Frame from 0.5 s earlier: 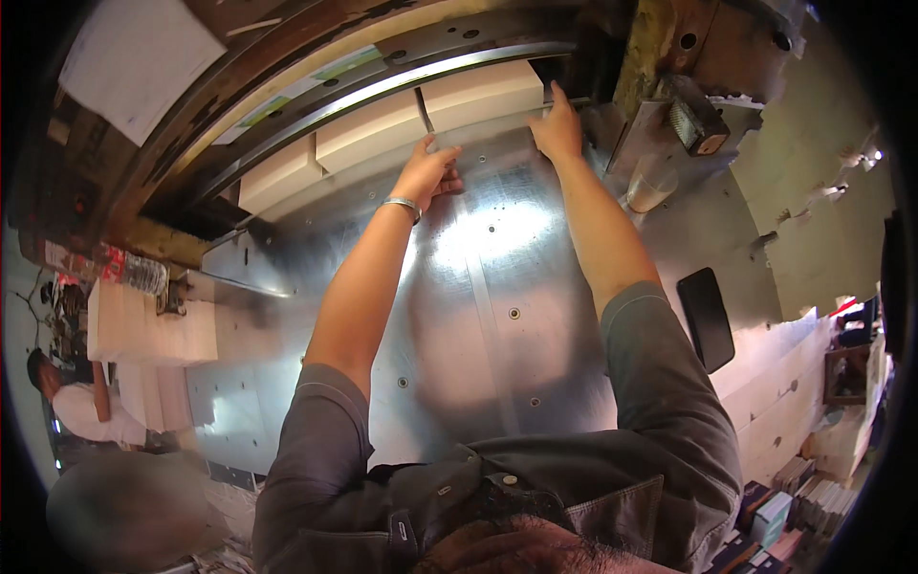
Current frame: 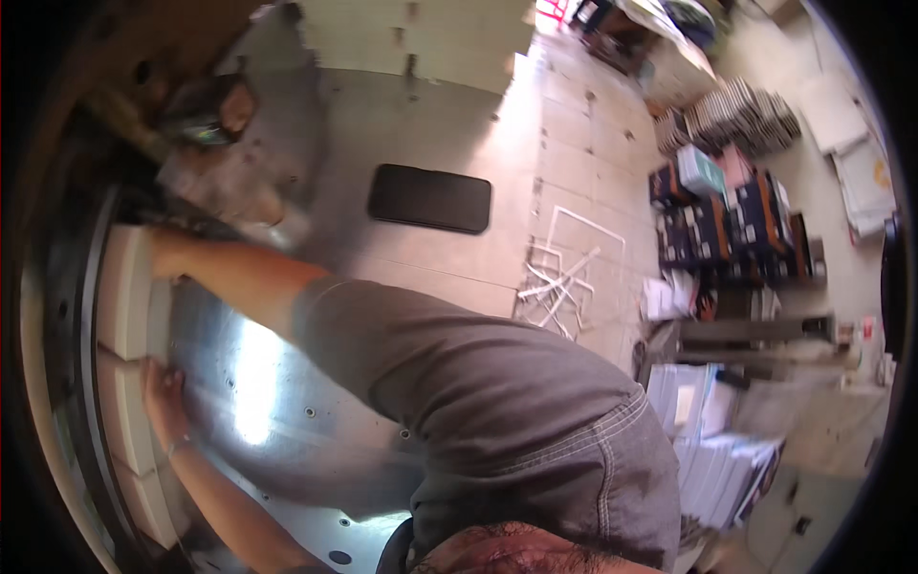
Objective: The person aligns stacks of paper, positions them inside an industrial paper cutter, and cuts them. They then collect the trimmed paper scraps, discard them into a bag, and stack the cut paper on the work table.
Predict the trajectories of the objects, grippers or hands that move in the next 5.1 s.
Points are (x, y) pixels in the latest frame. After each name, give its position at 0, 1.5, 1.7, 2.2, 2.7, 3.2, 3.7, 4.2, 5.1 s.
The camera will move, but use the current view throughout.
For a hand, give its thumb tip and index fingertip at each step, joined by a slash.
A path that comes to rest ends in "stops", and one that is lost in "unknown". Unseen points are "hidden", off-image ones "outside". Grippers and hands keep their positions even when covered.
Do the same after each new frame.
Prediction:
stack of cream paper pads: (126, 291) outside outside outside (392, 551) (397, 537) (401, 535) (384, 540) (355, 540)
left hand: (150, 366)/(147, 356) outside outside outside outside outside outside outside (430, 573)/outside
right hand: (160, 273)/(155, 240) (369, 551)/(344, 539) (399, 569)/(372, 563) (404, 556)/(353, 560) (429, 486)/(377, 492) (444, 507)/(386, 496) (347, 537)/(311, 526) (385, 550)/(357, 552) (413, 553)/(369, 558)

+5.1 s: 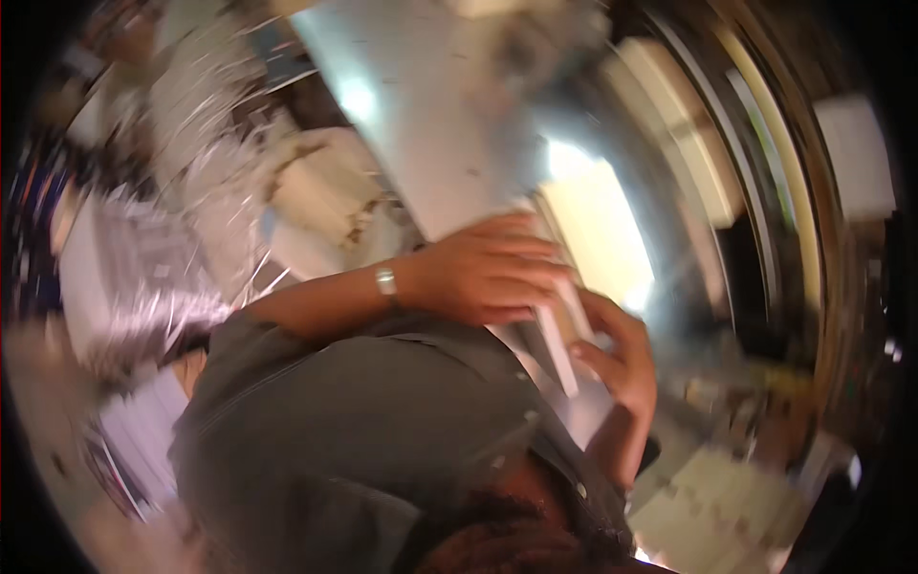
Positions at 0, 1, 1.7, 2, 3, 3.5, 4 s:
stack of cream paper pads: (571, 265) (574, 236) (621, 237) stops
left hand: (523, 310)/(543, 298) (546, 369)/(548, 360) (640, 557)/(656, 568) (383, 559)/outside unknown
right hand: (578, 343)/(581, 283) (561, 343)/(562, 288) (607, 308)/(627, 272) outside/(756, 550) unknown

